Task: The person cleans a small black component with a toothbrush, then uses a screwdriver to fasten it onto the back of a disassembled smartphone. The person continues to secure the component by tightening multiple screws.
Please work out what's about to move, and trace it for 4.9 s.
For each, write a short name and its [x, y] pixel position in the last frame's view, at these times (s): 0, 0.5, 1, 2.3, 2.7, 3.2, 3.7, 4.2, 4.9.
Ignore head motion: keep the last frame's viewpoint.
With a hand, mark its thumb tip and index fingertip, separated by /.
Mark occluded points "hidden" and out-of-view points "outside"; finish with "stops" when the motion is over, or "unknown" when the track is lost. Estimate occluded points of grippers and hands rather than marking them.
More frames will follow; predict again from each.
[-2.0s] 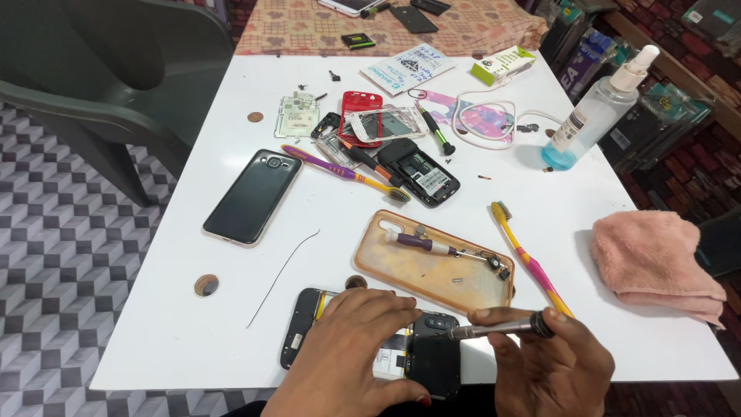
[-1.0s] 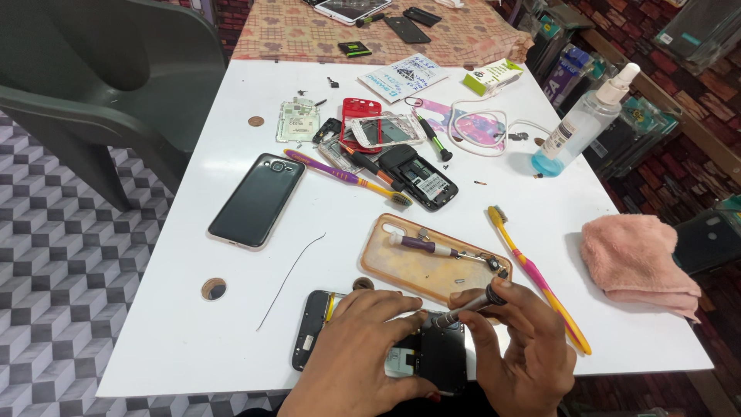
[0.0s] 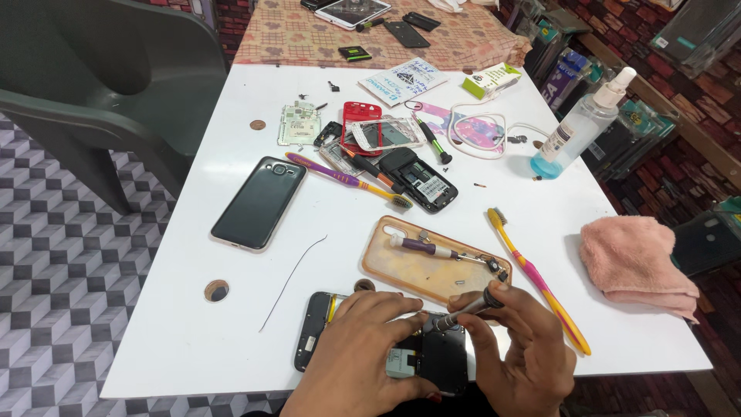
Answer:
silver precision screwdriver with black cap: [468, 309] [456, 304] [450, 308] [458, 303] [463, 303] [459, 303] [454, 304] [458, 303] [502, 313]
left hand: [432, 398]/[420, 326] [432, 399]/[423, 324] [433, 398]/[422, 324] [436, 389]/[421, 320] [405, 341]/[414, 323] [415, 333]/[413, 316] [418, 340]/[416, 315] stops
right hand: [468, 312]/[500, 281] [439, 330]/[478, 279] [438, 330]/[472, 283] [448, 326]/[483, 274] [442, 326]/[493, 279] [451, 325]/[475, 280] [449, 327]/[478, 272] [448, 328]/[484, 274] [490, 330]/[548, 282]

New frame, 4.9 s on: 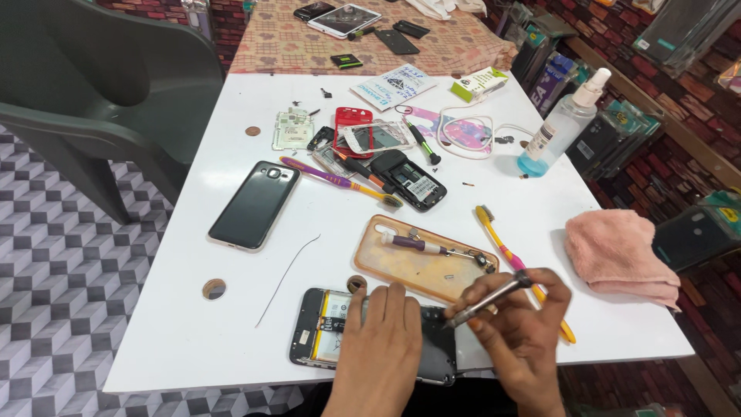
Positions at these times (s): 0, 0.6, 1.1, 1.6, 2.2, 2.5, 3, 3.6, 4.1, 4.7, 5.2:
silver precision screwdriver with black cap: [484, 302] [445, 302] [468, 303] [468, 296] [410, 294] [424, 305] [433, 302] [445, 290] [447, 289] [441, 299] [449, 280]
left hand: [406, 333]/[403, 312] [406, 336]/[407, 309] [408, 322]/[405, 312] [424, 368]/[402, 278] [414, 360]/[395, 309] [416, 369]/[399, 317] [419, 371]/[401, 318] [422, 368]/[404, 318] [424, 370]/[406, 317] [424, 369]/[405, 315] [397, 334]/[395, 316]
right hand: [473, 319]/[526, 270] [436, 328]/[467, 282] [453, 327]/[499, 275] [453, 316]/[514, 269] [405, 322]/[417, 274] [420, 326]/[441, 276] [421, 333]/[453, 276] [437, 314]/[465, 261] [439, 312]/[467, 260] [432, 331]/[465, 277] [436, 311]/[435, 277]

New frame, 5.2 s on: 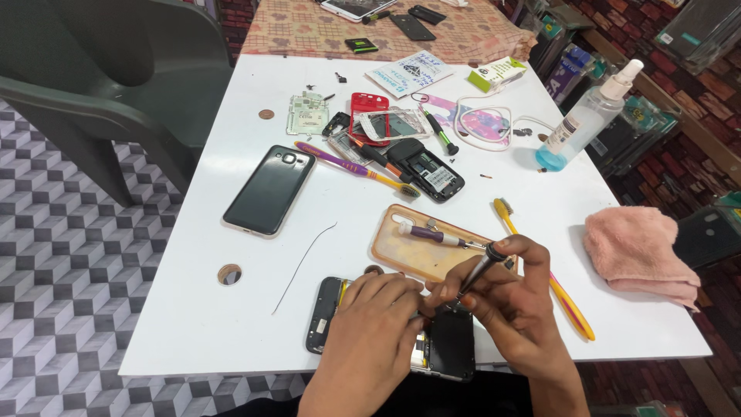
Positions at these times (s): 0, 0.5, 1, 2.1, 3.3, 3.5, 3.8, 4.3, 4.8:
silver precision screwdriver with black cap: [475, 275] [523, 299] [510, 311] [506, 310] [505, 359] [489, 364] [470, 372] [453, 377] [454, 381]
left hand: [420, 327]/[418, 309] [423, 335]/[428, 312] [434, 331]/[433, 319] [420, 336]/[429, 304] [439, 367]/[431, 301] [447, 378]/[432, 303] [444, 380]/[430, 305] [436, 381]/[433, 304] [434, 381]/[431, 304]
right hand: [460, 305]/[462, 270] [507, 315]/[562, 268] [485, 331]/[544, 282] [478, 323]/[541, 290] [482, 351]/[530, 339] [474, 362]/[492, 360] [462, 377]/[479, 385] [461, 385]/[452, 393] [459, 394]/[455, 382]

